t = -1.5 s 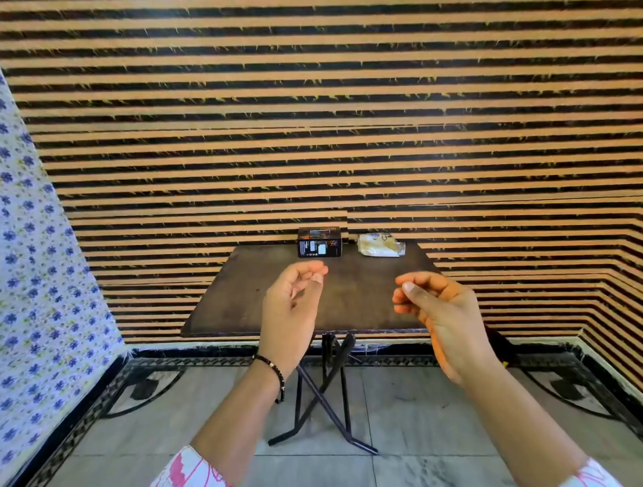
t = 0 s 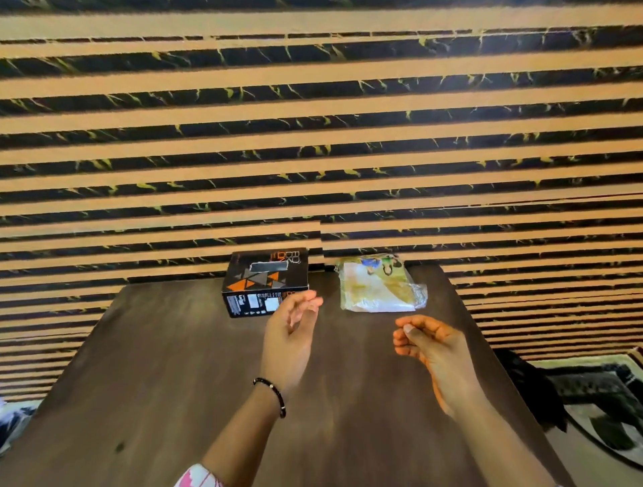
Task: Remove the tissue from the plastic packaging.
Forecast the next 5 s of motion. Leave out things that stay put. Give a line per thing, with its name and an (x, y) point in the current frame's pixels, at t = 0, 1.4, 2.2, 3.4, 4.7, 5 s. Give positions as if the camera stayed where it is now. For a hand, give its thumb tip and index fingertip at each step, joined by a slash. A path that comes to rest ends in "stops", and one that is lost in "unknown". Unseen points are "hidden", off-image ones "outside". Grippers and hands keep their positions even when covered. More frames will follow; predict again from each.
clear and yellow printed plastic bag: (380, 285) (361, 336) (364, 389) (360, 396) (368, 396) (370, 400)
stack of white tissues with orange border: (378, 287) (360, 339) (363, 394) (361, 399) (361, 385) (361, 387)
left hand: (314, 304)/(319, 294) (333, 379)/(325, 357) (361, 426)/(333, 364) (373, 420)/(356, 367) (396, 447)/(386, 418) (389, 439)/(387, 424)
right hand: (405, 326)/(394, 325) (387, 387)/(397, 351) (385, 412)/(383, 376) (385, 398)/(383, 400) (434, 486)/(417, 473) outside

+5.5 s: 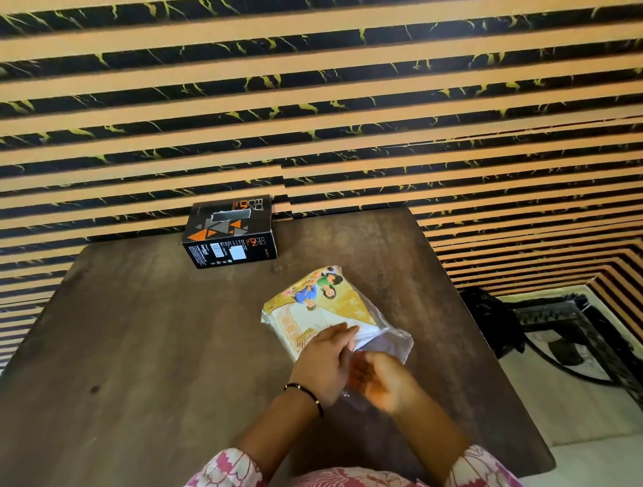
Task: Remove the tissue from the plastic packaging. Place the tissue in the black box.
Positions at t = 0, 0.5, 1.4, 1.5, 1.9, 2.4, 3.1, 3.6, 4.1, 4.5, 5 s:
clear and yellow printed plastic bag: (332, 323) (329, 324) (336, 339) (339, 352) (337, 366) (295, 356) (277, 375) (261, 372) (123, 405) (135, 397) (95, 384)
stack of white tissues with orange border: (321, 317) (319, 318) (325, 332) (336, 347) (345, 366) (397, 331) (415, 332) stops
left hand: (350, 344)/(357, 324) (354, 342)/(369, 328) (351, 346)/(345, 320) (307, 321)/(300, 303) (274, 336)/(270, 341) (233, 356)/(232, 357) (203, 396)/(202, 395) (218, 446)/(224, 385) (101, 427)/(93, 414) (106, 439)/(116, 406) (69, 410)/(80, 371)
right hand: (355, 362)/(346, 357) (355, 344)/(346, 336) unknown

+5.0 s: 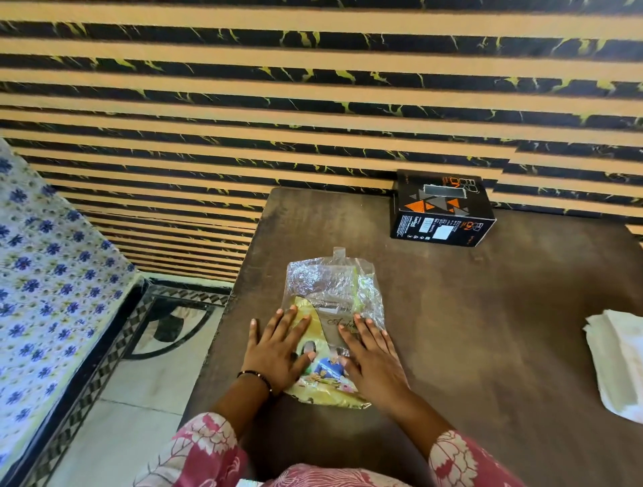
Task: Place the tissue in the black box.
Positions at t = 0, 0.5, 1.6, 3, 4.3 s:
black cardboard box with orange triangles: (441, 208) (441, 208) (455, 229) (473, 324) (466, 327)
left hand: (312, 348)/(306, 313) (363, 277)/(354, 260) (453, 260)/(418, 237) (542, 335)/(500, 283) (554, 338)/(499, 285)
right hand: (342, 355)/(340, 320) (461, 303)/(453, 298) (506, 269)/(515, 242) (548, 352)/(550, 318) (548, 352)/(562, 321)

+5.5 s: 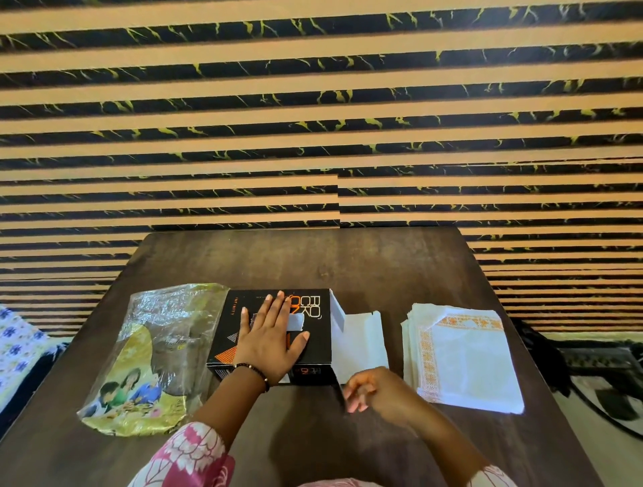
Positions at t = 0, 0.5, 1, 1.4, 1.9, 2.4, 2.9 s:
left hand: (304, 328)/(287, 292) (324, 369)/(290, 295) stops
right hand: (362, 397)/(343, 400) (325, 408)/(307, 381) (338, 351)/(328, 338) (329, 308)/(331, 280) (330, 294)/(324, 293) (352, 338)/(361, 312) (395, 349)/(414, 309)

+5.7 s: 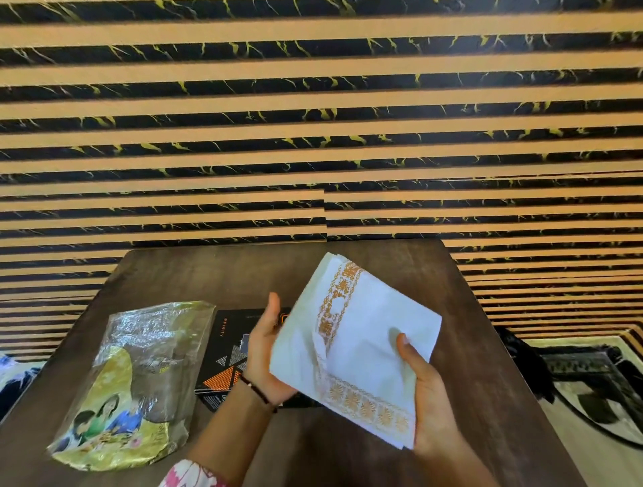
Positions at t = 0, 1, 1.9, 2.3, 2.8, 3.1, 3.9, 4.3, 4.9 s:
stack of white tissues with orange border: (357, 346) (379, 376) (425, 352) (399, 410) (402, 403) (378, 383) (389, 398) (388, 391) (383, 382)
black cardboard box with orange triangles: (246, 356) (246, 356) (269, 356) (270, 355) (271, 354) (271, 354) (274, 357) stops
left hand: (279, 292)/(323, 300) (355, 355)/(336, 340) (339, 384)/(320, 319) (333, 385)/(323, 328) (345, 391)/(323, 330) (344, 402)/(321, 333) (350, 405)/(341, 356) (351, 407)/(350, 356) (338, 400)/(342, 357)
right hand: (396, 345)/(364, 338) (407, 395)/(383, 357) (448, 376)/(438, 373) (418, 406)/(410, 406) (420, 393)/(405, 382) (395, 368)/(386, 360) (402, 391)/(391, 380) (401, 385)/(408, 385) (407, 384)/(395, 382)

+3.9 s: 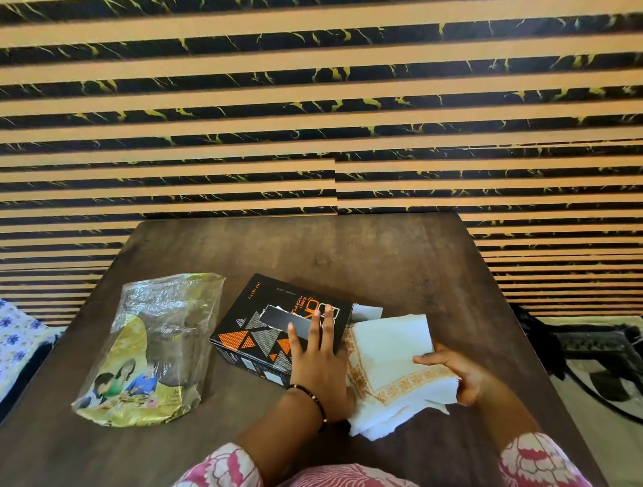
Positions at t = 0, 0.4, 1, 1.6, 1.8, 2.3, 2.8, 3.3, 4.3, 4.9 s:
stack of white tissues with orange border: (397, 372) (396, 365) (391, 356) (389, 366) (379, 357) (375, 364) (375, 358) (373, 359) (378, 353) (379, 363)
black cardboard box with orange triangles: (281, 329) (281, 330) (279, 332) (280, 332) (289, 311) (288, 308) (285, 317) (282, 319) (277, 349) (279, 351)
left hand: (357, 377)/(349, 330) (358, 379)/(358, 329) (345, 372)/(350, 331) (354, 375)/(346, 359) (335, 344)/(331, 315) (338, 350)/(317, 301) (337, 347)/(319, 308) (339, 346)/(316, 312) (335, 354)/(319, 320) (332, 357)/(312, 314)
right hand: (410, 365)/(399, 354) (409, 359)/(416, 360) (415, 358)/(403, 356) (409, 352)/(395, 347) (411, 350)/(394, 344) (401, 372)/(394, 346) (409, 349)/(398, 345) (401, 353)/(392, 344) (357, 388)/(343, 378) (408, 366)/(412, 348)

